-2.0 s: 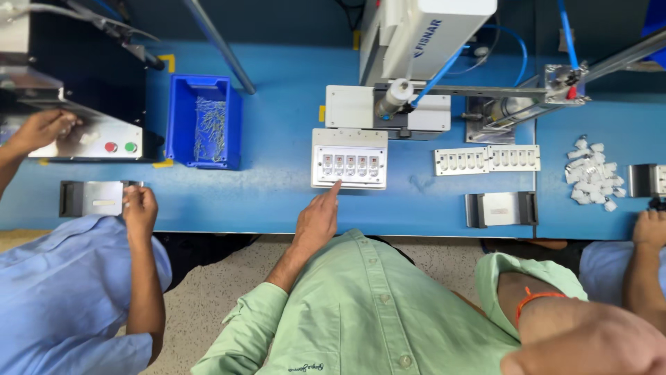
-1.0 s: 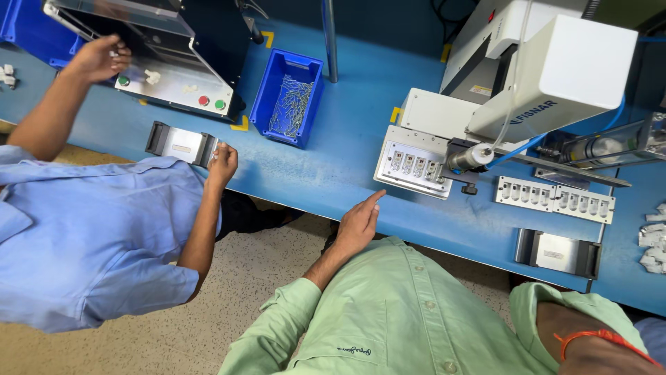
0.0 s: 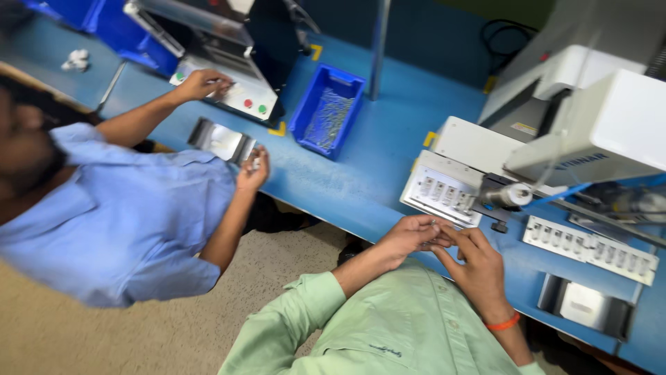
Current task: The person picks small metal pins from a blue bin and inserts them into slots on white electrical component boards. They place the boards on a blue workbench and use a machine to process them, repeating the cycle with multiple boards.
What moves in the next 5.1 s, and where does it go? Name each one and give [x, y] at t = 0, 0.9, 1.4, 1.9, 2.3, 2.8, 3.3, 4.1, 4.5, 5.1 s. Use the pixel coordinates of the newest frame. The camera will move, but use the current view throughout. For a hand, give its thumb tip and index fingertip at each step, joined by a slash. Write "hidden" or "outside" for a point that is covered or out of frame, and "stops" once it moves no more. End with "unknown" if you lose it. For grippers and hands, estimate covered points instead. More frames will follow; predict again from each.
bunch of small metal pins: [433, 233] [442, 237] [436, 228] [431, 228] [427, 228] [429, 226] [439, 222] [479, 229] [459, 220] [449, 227]
small metal pin: hidden hidden [514, 238] [504, 219] [489, 209] [489, 210] hidden hidden hidden hidden
left hand: [438, 226]/[450, 226] [443, 231]/[455, 232] [437, 221]/[448, 221] [432, 224]/[435, 224] [429, 228]/[431, 224] [431, 226]/[433, 222] [441, 225]/[443, 221] [471, 228]/[471, 223] [456, 220]/[456, 217] [451, 231]/[452, 227]
right hand: [433, 250]/[442, 225] [454, 246]/[458, 235] [519, 245]/[525, 239] [506, 223]/[511, 219] [491, 213]/[491, 213] [494, 215]/[497, 212] [492, 213]/[495, 211] [490, 245]/[501, 244] [511, 235]/[518, 233] [507, 229]/[512, 220]

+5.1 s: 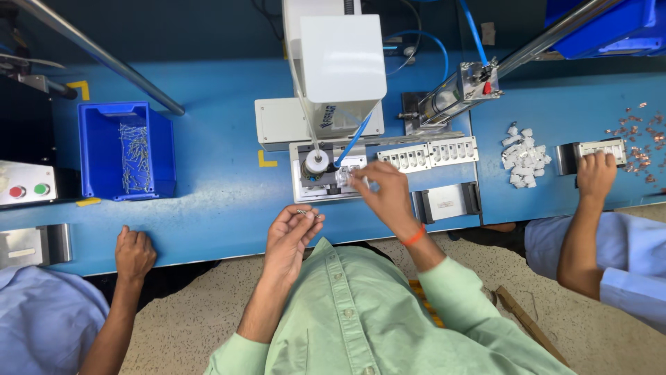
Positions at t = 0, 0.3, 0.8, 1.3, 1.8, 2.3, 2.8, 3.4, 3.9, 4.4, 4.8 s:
bunch of small metal pins: [306, 213] [324, 206] [320, 210] [333, 211] [297, 215] [271, 227] [289, 207] [276, 209] [277, 205] [285, 202] [281, 200]
left hand: [309, 215]/[309, 209] [320, 209]/[320, 204] [316, 207]/[321, 207] [336, 213]/[334, 217] [298, 215]/[300, 236] [272, 228]/[284, 223] [293, 211]/[300, 210] [276, 213]/[281, 202] [277, 208]/[282, 201] [283, 207]/[291, 201] [284, 205]/[288, 196]
right hand: [349, 184]/[349, 174] [336, 212]/[336, 201] [350, 200]/[351, 192] [347, 210]/[347, 204] [347, 205]/[347, 200] [303, 185]/[303, 182] [289, 210]/[287, 199] [292, 184]/[291, 179] [291, 184]/[292, 180] [279, 198]/[276, 187] [282, 205]/[278, 197]

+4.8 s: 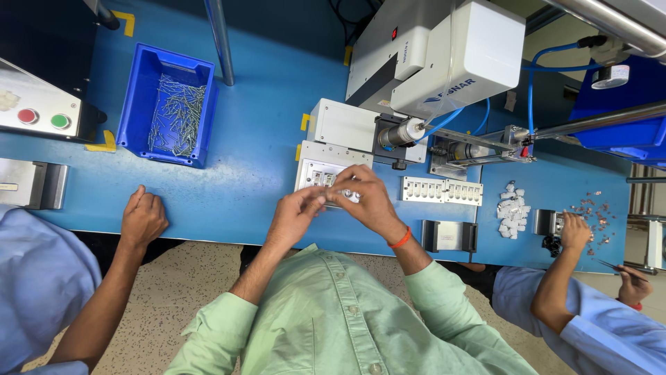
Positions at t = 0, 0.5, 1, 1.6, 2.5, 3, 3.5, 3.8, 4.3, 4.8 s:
white slotted component board: [331, 180] [331, 180] [331, 180] [342, 175] [175, 123] outside stops
left hand: [320, 198]/[323, 190] [261, 215]/[253, 203] [260, 237]/[242, 201] [264, 236]/[245, 200] [265, 238]/[245, 201] [261, 242]/[238, 207] [219, 202]/[205, 185] [166, 133]/[161, 109] [170, 108]/[163, 102] [158, 89]/[166, 83]
right hand: [331, 199]/[329, 190] [322, 178]/[321, 173] [327, 178]/[327, 171] [336, 204]/[340, 161] [171, 168]/[167, 115] [349, 238]/[353, 236] [363, 225]/[361, 231] [357, 221]/[358, 231] [366, 217]/[366, 228] [364, 217]/[364, 228]

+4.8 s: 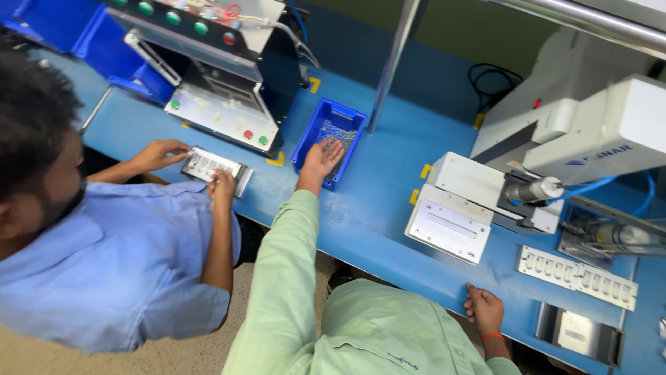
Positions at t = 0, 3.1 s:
right hand: [467, 283]/[465, 295] [449, 269]/[434, 282]

